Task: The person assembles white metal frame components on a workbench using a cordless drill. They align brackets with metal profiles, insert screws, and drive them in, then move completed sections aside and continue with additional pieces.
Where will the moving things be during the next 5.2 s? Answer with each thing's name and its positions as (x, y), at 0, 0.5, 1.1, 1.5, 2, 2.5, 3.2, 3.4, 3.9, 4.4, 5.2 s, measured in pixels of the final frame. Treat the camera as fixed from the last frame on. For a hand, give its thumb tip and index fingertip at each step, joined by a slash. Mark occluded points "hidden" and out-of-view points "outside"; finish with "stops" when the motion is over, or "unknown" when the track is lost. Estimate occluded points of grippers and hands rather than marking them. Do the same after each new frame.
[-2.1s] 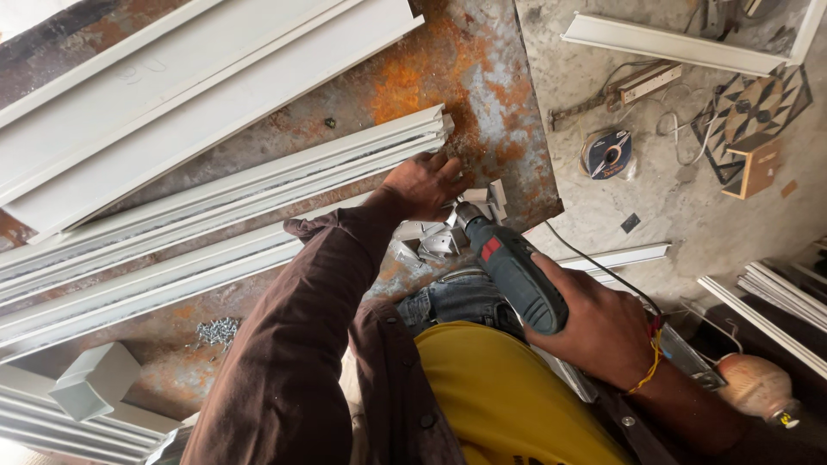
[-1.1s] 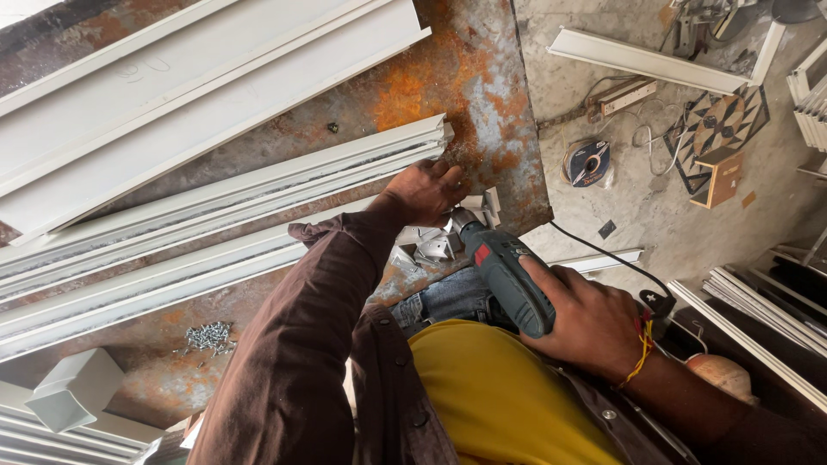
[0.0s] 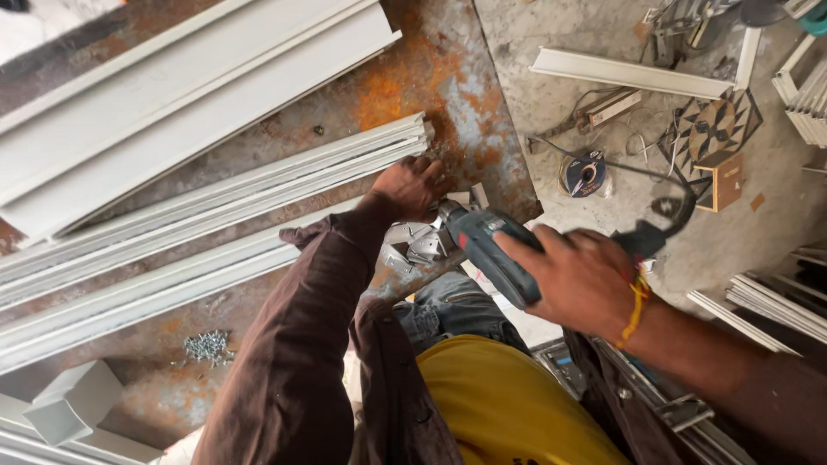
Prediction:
dark teal power drill: (494, 251) (562, 329) (564, 367) (567, 372) (551, 348) (540, 274) (525, 251) (519, 246) (506, 243) (506, 238) (512, 239)
small metal screw: hidden hidden (432, 255) (423, 261) (419, 252) (447, 220) hidden hidden hidden hidden hidden
left hand: (438, 215)/(449, 180) (349, 251)/(349, 247) (419, 259)/(429, 250) (414, 262)/(425, 271) (411, 258)/(419, 271) (421, 232)/(395, 194) (422, 234)/(405, 194) (422, 234)/(406, 194) (415, 226)/(408, 204) (408, 217)/(410, 201) (423, 230)/(406, 187)
right hand: (526, 308)/(498, 231) (574, 379)/(585, 315) (579, 418)/(584, 346) (585, 423)/(585, 347) (577, 394)/(578, 323) (560, 321)/(565, 252) (547, 297)/(547, 229) (541, 292)/(543, 225) (537, 287)/(521, 217) (546, 286)/(523, 215) (554, 277)/(519, 214)

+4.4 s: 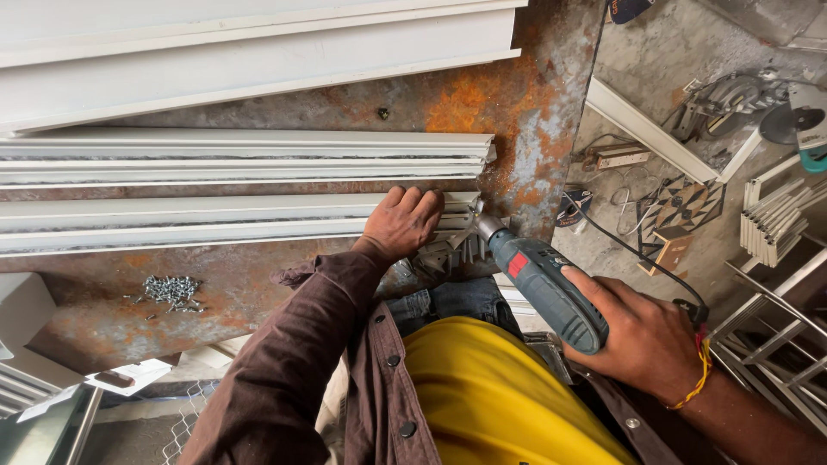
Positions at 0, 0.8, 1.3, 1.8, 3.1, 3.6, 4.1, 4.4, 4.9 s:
dark teal power drill: (545, 287) (558, 291) (567, 372) (545, 396) (569, 308) (555, 193) (549, 181) (556, 187) (556, 187)
small metal angle bracket: hidden hidden hidden (456, 275) (454, 270) (466, 252) (479, 232) (522, 221) (493, 161)
small metal screw: hidden hidden (432, 246) (432, 281) hidden (498, 91) (484, 90) (508, 100) (508, 100)
left hand: (427, 215)/(434, 200) (442, 236)/(439, 186) (425, 262)/(432, 254) (433, 287)/(439, 285) (451, 281)/(442, 262) (431, 273)/(435, 266) (469, 240)/(462, 244) (508, 235)/(499, 238) (426, 178)/(425, 130)
right hand: (564, 342)/(567, 266) (583, 341)/(573, 270) (580, 429)/(600, 367) (561, 446)/(577, 386) (599, 341)/(566, 310) (595, 220)/(550, 197) (575, 215)/(574, 203) (539, 235)/(536, 208) (496, 163)/(490, 142)

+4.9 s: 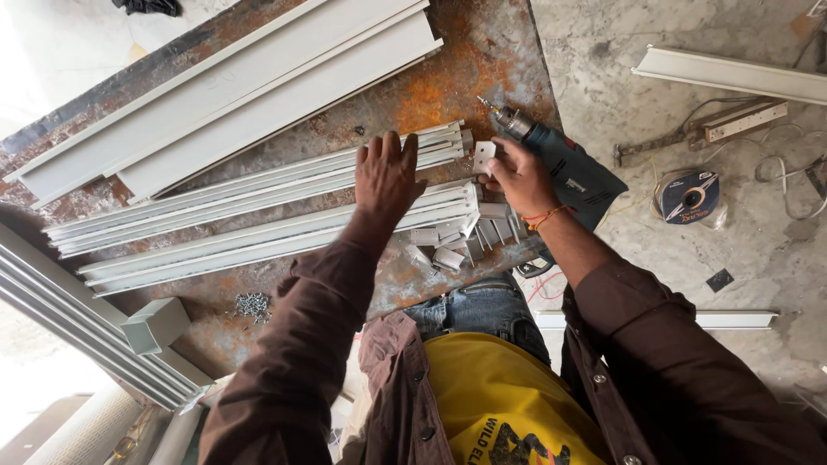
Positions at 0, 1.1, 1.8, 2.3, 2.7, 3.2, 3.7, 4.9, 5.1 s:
dark teal power drill: (572, 174) (572, 174) (572, 174) (572, 174) (565, 168) (645, 249) (534, 254) (474, 220) (471, 216)
small metal angle bracket: (483, 158) (465, 142) (464, 147) (459, 152) stops
small metal screw: (481, 99) (481, 99) (481, 99) (481, 99) (484, 89) (455, 117) (406, 165) hidden hidden
left hand: (423, 184)/(410, 141) (405, 169)/(403, 142) (416, 179)/(409, 145) (447, 175)/(477, 132) (448, 178)/(471, 141) (452, 180)/(472, 140) (455, 188)/(477, 152) stops
right hand: (492, 160)/(488, 143) (472, 149)/(475, 146) (482, 160)/(476, 145) (597, 212)/(591, 226) (599, 183)/(584, 181) (711, 313)/(632, 277) (559, 314)/(589, 253) (507, 284)/(520, 209) (512, 294)/(513, 204)

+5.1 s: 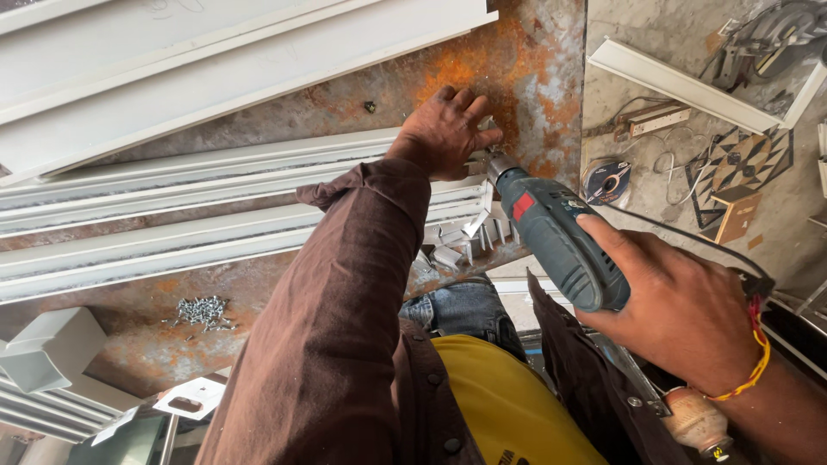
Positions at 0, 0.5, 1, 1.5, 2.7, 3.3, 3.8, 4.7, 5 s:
dark teal power drill: (560, 236) (548, 231) (545, 220) (604, 263) (658, 298) (650, 342) (647, 354) (626, 359) (620, 334)
small metal screw: hidden hidden hidden hidden hidden (469, 178) (468, 183) (462, 211) (471, 191)
left hand: (470, 167)/(496, 132) (472, 152)/(494, 133) (469, 150)/(495, 132) (465, 166)/(492, 122) (442, 185)/(447, 172) (446, 189)/(453, 175) (449, 191)/(457, 179) (448, 203)/(456, 206) (463, 182)/(476, 188)
right hand: (582, 314)/(589, 214) (577, 325)/(561, 227) (578, 305)/(555, 212) (618, 339)/(615, 240) (624, 324)/(648, 262) (621, 361)/(640, 293) (623, 369)/(641, 301) (608, 374)/(623, 307) (600, 357)/(623, 292)

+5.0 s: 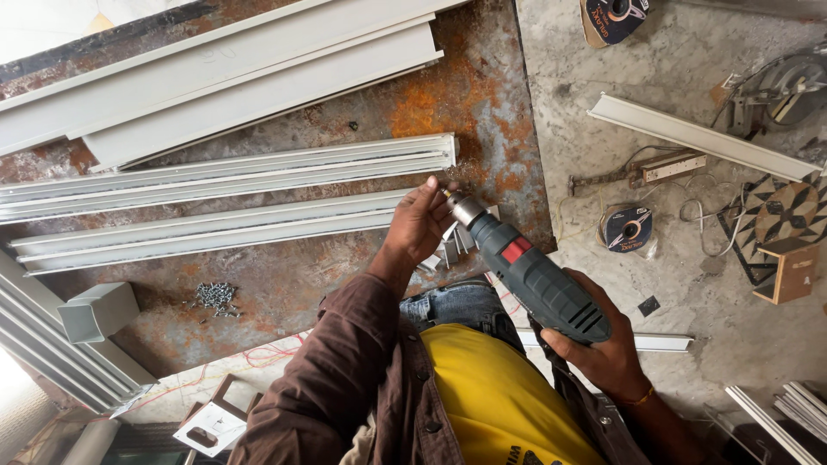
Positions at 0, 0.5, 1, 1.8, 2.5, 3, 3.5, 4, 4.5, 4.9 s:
dark teal power drill: (536, 275) (546, 221) (512, 204) (491, 187) (496, 194) (493, 191) (512, 215) (557, 236) (562, 232) (563, 249)
long white grooved metal profile: (222, 177) (222, 177) (222, 177) (222, 177) (222, 177) (222, 177) (222, 177) (240, 167) (218, 153) (214, 150)
small metal angle bracket: (452, 150) (452, 150) (452, 150) (452, 150) (452, 150) (452, 150) (452, 150) (459, 140) (464, 138) (453, 130)
small metal screw: (439, 189) (462, 140) hidden hidden hidden hidden hidden hidden hidden hidden
left hand: (432, 179)/(444, 187) (444, 179)/(469, 136) (441, 185)/(465, 146) (447, 185)/(473, 146) (447, 185)/(476, 146) (449, 183)/(475, 146) (449, 185)/(471, 137) (446, 169)/(451, 128) (449, 132)/(454, 131) (449, 108)/(438, 126)
right hand: (547, 333)/(568, 273) (552, 274)/(582, 219) (514, 253)/(543, 197) (505, 241)/(513, 166) (518, 254)/(513, 173) (523, 253)/(492, 171) (552, 274)/(529, 195) (563, 282)/(589, 235) (567, 273)/(582, 240) (568, 292)/(584, 256)

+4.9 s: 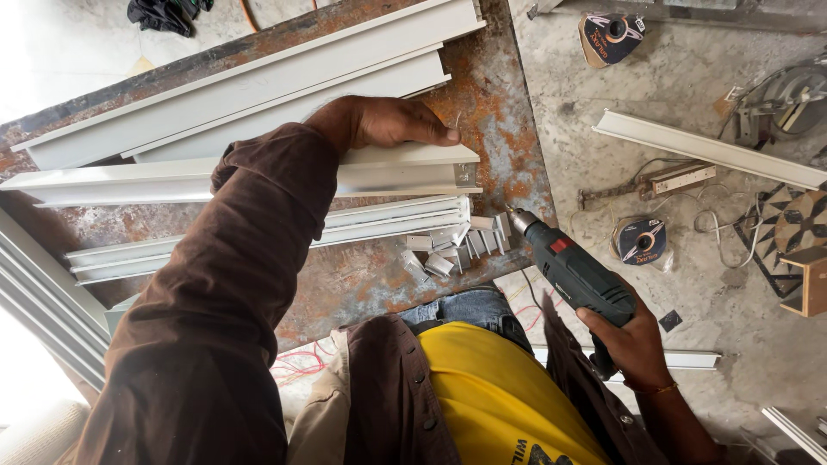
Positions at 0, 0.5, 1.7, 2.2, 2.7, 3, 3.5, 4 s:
dark teal power drill: (575, 270) (578, 270) (527, 229) (530, 197) (540, 193) (534, 200) (538, 201) (544, 213)
long white grooved metal profile: (239, 178) (241, 179) (264, 194) stops
left hand: (458, 137)/(449, 152) (461, 143)/(459, 146) (464, 185)/(455, 142) (456, 176)/(459, 143) (460, 170)/(461, 142) (461, 168)/(463, 140) (458, 163)/(462, 140) (461, 172)/(459, 138)
right hand: (582, 313)/(597, 277) (583, 316)/(601, 279) (529, 273)/(557, 221) (564, 239)/(566, 172) (549, 236)/(585, 158) (543, 244)/(575, 174) (547, 244)/(580, 175) (551, 257)/(587, 190)

